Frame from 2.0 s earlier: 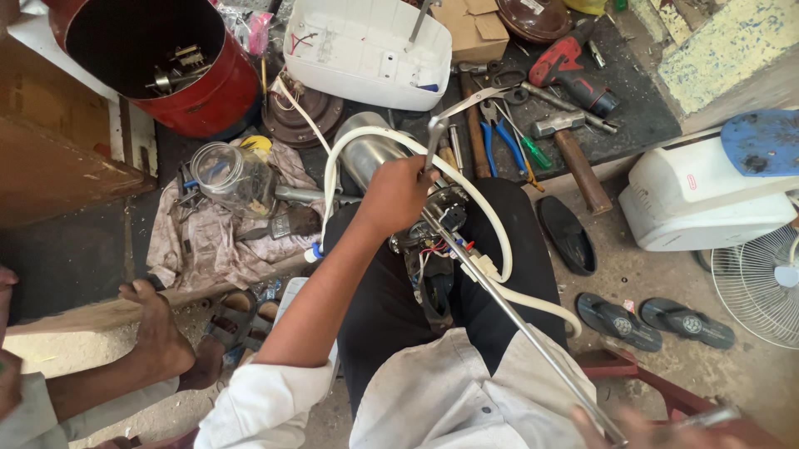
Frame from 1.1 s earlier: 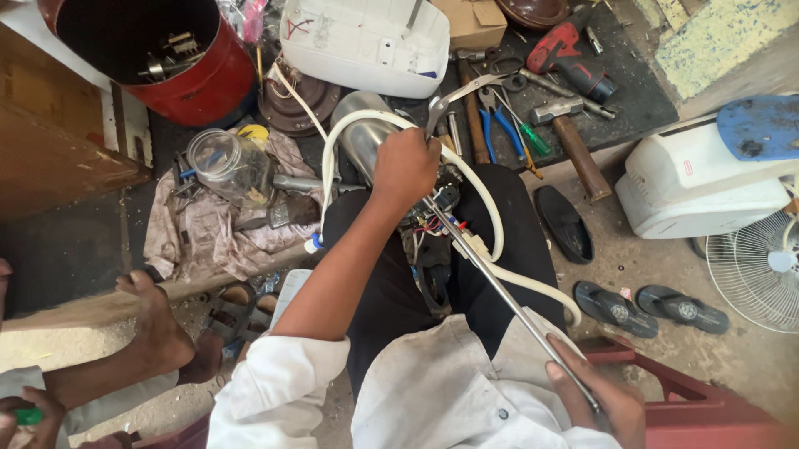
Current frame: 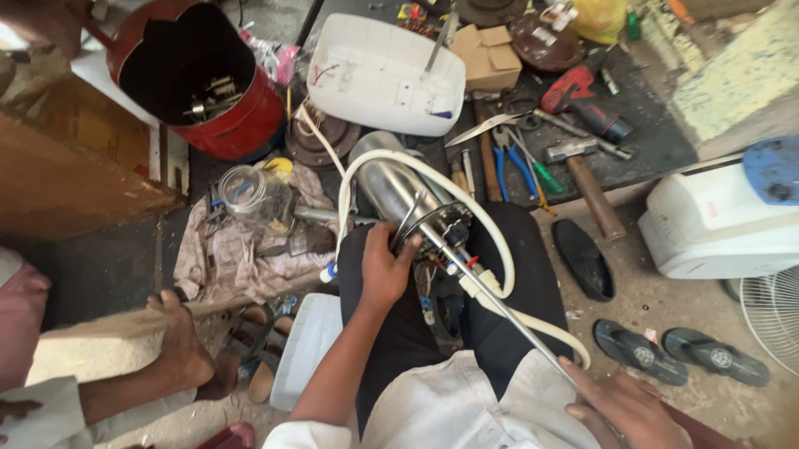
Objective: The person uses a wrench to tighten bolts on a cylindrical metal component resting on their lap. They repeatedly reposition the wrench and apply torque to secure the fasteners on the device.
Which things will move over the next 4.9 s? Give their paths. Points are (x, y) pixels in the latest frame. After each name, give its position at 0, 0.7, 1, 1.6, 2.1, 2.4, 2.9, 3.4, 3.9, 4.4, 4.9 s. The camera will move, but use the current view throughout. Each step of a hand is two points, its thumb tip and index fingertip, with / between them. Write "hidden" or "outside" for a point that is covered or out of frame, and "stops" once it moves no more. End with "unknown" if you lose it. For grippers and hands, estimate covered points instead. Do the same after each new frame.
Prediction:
steel open-ended spanner: (406, 224) (436, 202) (444, 200) (459, 203) (434, 162) (436, 158) (460, 162) (466, 172) (460, 165) (477, 170) (473, 165)
long T-handle socket wrench: (514, 322) (534, 298) (562, 306) (565, 321) (532, 328) (535, 323) (565, 321) (565, 320) (559, 329) stops
steel cylindrical tank with white hoses and wires: (409, 200) (407, 209) (405, 209) (401, 214) (401, 211) (401, 211) (402, 209) (402, 208) (398, 208) (398, 209) (398, 201)
left hand: (416, 239)/(399, 232) (437, 225)/(420, 216) (437, 219)/(429, 207) (450, 216)/(435, 210) (442, 177)/(444, 178) (445, 177)/(431, 175) (449, 189)/(443, 188) (461, 194)/(449, 192) (459, 191)/(446, 196) (468, 196)/(453, 200) (474, 182)/(454, 195)
right hand: (575, 410)/(565, 364) (619, 380)/(613, 338) (639, 372)/(640, 332) (651, 382)/(625, 360) (599, 412)/(593, 388) (620, 401)/(605, 384) (659, 371)/(709, 338) (660, 397)/(798, 368) (691, 438)/(737, 414) (667, 441)/(699, 403) (655, 406)/(620, 367)

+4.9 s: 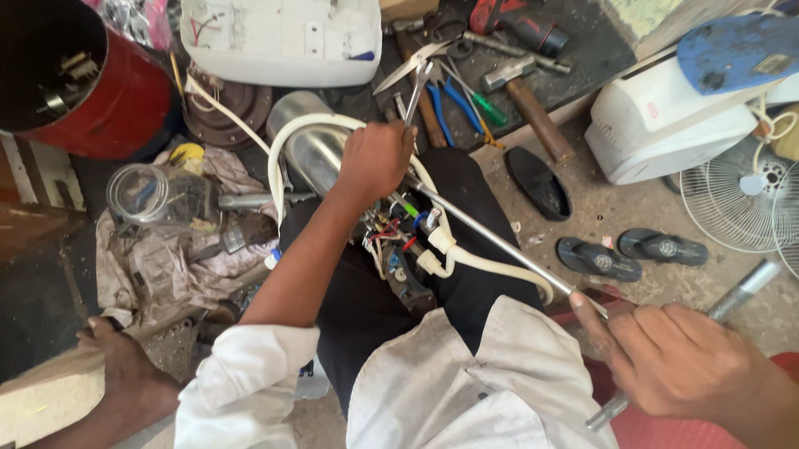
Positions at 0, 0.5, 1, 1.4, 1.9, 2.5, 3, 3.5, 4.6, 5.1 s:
steel open-ended spanner: (411, 110) (415, 109) (411, 110) (407, 110) (420, 120) (415, 109) (416, 110) (425, 120) stops
long T-handle socket wrench: (531, 266) (526, 258) (518, 281) (518, 291) (502, 278) (510, 268) (504, 281) (510, 263) (505, 279) (506, 282)
left hand: (415, 130)/(398, 147) (417, 132)/(404, 145) (415, 135)/(400, 147) (411, 137)/(394, 152) (421, 144)/(405, 156) (417, 133)/(400, 148) (420, 132)/(399, 153) (424, 141)/(409, 154) (420, 148)/(407, 145) (418, 147)/(407, 147)
right hand: (620, 321)/(586, 292) (598, 314)/(596, 287) (575, 346)/(577, 319) (563, 354)/(555, 316) (575, 336)/(550, 311) (577, 341)/(574, 312) (557, 345)/(554, 312) (581, 313)/(566, 296) (565, 342)/(571, 323) (571, 345)/(577, 327)

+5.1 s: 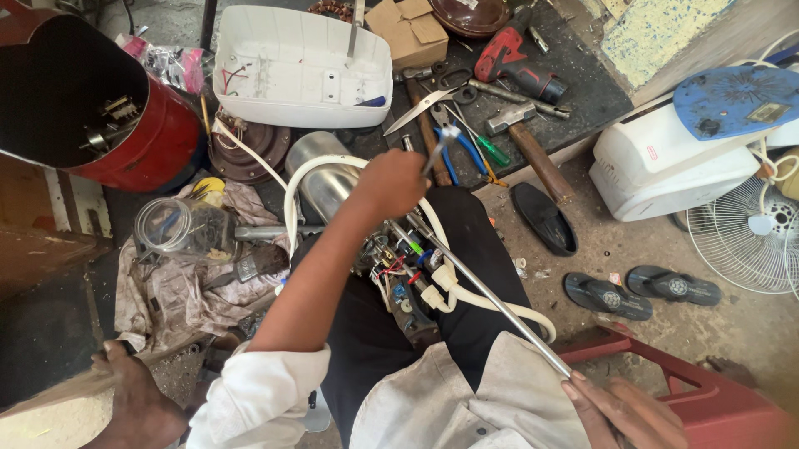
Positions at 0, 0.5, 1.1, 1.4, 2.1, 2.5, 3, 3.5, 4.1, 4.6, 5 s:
steel open-ended spanner: (433, 158) (435, 153) (433, 161) (440, 165) (429, 160) (435, 167) (363, 158) (367, 173) (369, 174) (375, 193) (375, 184)
long T-handle socket wrench: (509, 316) (509, 318) (514, 320) (515, 303) (511, 319) (504, 315) (507, 320) (502, 321) (504, 298) (513, 307) (520, 295)
left hand: (425, 183)/(414, 182) (421, 179)/(412, 180) (428, 184)/(417, 194) (431, 187)/(420, 197) (427, 183)/(415, 193) (428, 189)/(416, 196) (389, 178)/(370, 190) (389, 189)/(366, 202) (393, 188)/(371, 210) (397, 206)/(392, 199) (402, 201)/(391, 202)
right hand: (575, 384)/(581, 365) (558, 384)/(551, 369) (568, 381)/(571, 360) (582, 352)/(567, 346) (572, 386)/(564, 366) (568, 372)/(551, 362) (577, 390)/(579, 370) (565, 378)/(565, 360) (595, 369)/(626, 338) (635, 372)/(704, 348) (614, 330)/(579, 326)

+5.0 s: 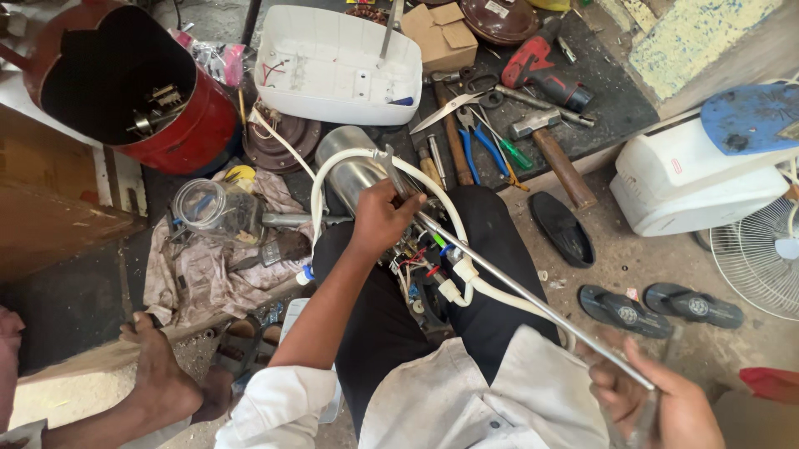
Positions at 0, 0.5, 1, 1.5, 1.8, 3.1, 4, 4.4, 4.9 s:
steel open-ended spanner: (397, 182) (395, 184) (401, 201) (406, 191) (404, 190) (406, 155) (410, 145) (408, 144) (410, 134)
long T-handle socket wrench: (534, 301) (520, 311) (528, 305) (537, 257) (544, 266) (559, 262) (562, 278) (561, 285) (530, 293)
left hand: (422, 199)/(411, 200) (420, 201)/(414, 196) (410, 218)/(417, 200) (406, 199)/(409, 178) (404, 197)/(409, 181) (425, 161)/(413, 174) (414, 164)/(403, 167) (415, 167)/(406, 166) (421, 152)/(403, 167)
right hand: (630, 341)/(594, 336) (632, 379)/(661, 342) (624, 399)/(614, 340) (655, 335)/(647, 293) (644, 291)/(608, 290) (678, 327)/(676, 282) (685, 328)/(713, 299) (661, 354)/(687, 314) (640, 351)/(597, 356)

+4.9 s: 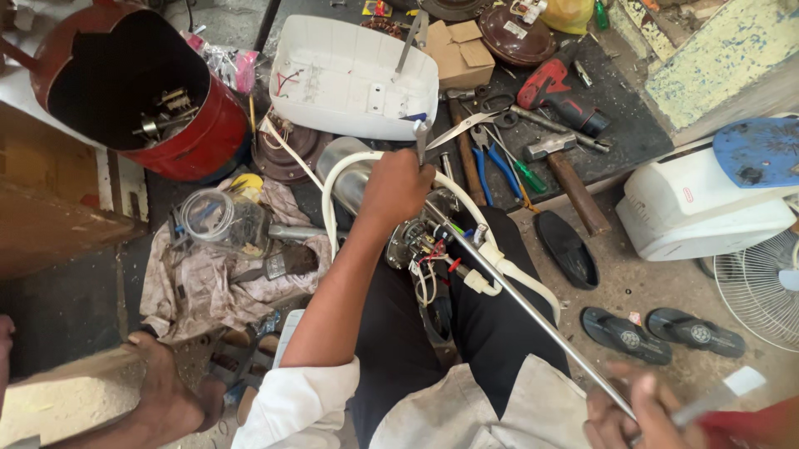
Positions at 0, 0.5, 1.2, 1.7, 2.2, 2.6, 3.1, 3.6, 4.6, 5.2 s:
long T-handle socket wrench: (537, 316) (548, 310) (540, 296) (549, 297) (553, 291) (543, 293) (540, 294) (528, 303) (539, 317) (544, 315)
left hand: (432, 169)/(413, 182) (438, 169)/(413, 183) (436, 164)/(414, 184) (438, 163)/(415, 182) (440, 157)/(415, 187) (437, 160)/(420, 183) (440, 163)/(427, 188) (431, 162)/(419, 190) (437, 167)/(419, 192) (437, 172)/(422, 198)
right hand: (649, 382)/(604, 385) (692, 367)/(681, 341) (627, 394)/(609, 343) (644, 374)/(711, 337) (668, 385)/(639, 357) (652, 359)/(612, 335) (607, 371)/(597, 345) (614, 380)/(597, 356) (604, 386)/(607, 369) (619, 382)/(604, 351)

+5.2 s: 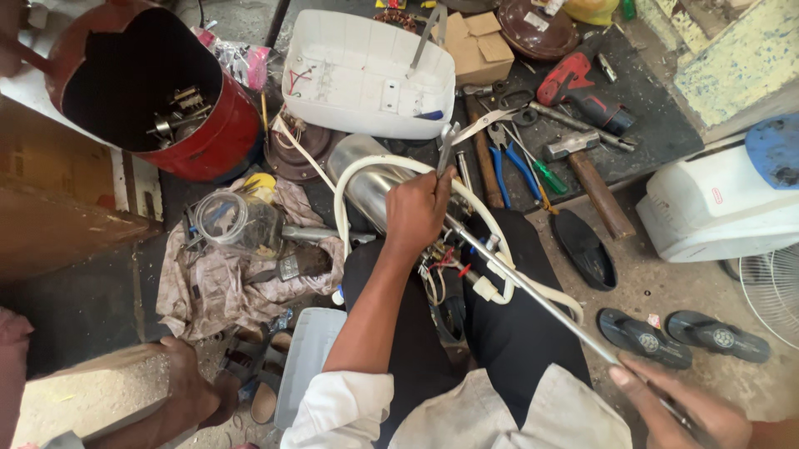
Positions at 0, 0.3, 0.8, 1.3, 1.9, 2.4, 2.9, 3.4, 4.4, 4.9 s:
steel open-ended spanner: (443, 158) (448, 168) (434, 160) (437, 159) (435, 158) (436, 156) (442, 171) (444, 176) (353, 201) (366, 197)
long T-handle socket wrench: (562, 319) (548, 321) (539, 319) (552, 306) (556, 313) (528, 307) (547, 319) (544, 328) (514, 323) (514, 318)
left hand: (453, 172)/(436, 198) (454, 178)/(440, 196) (447, 171)/(429, 194) (450, 174)/(432, 196) (446, 173)/(424, 196) (445, 177)/(427, 193) (445, 194)/(431, 199) (443, 197)/(428, 205) (393, 213)/(387, 208) (404, 208)/(397, 205)
right hand: (640, 390)/(625, 358) (617, 390)/(608, 366) (605, 395)/(616, 373) (629, 377)/(633, 349) (611, 363)/(615, 342) (597, 384)/(602, 364) (622, 380)/(627, 370) (622, 402)/(616, 382) (591, 400)/(607, 387) (597, 402)/(593, 384)

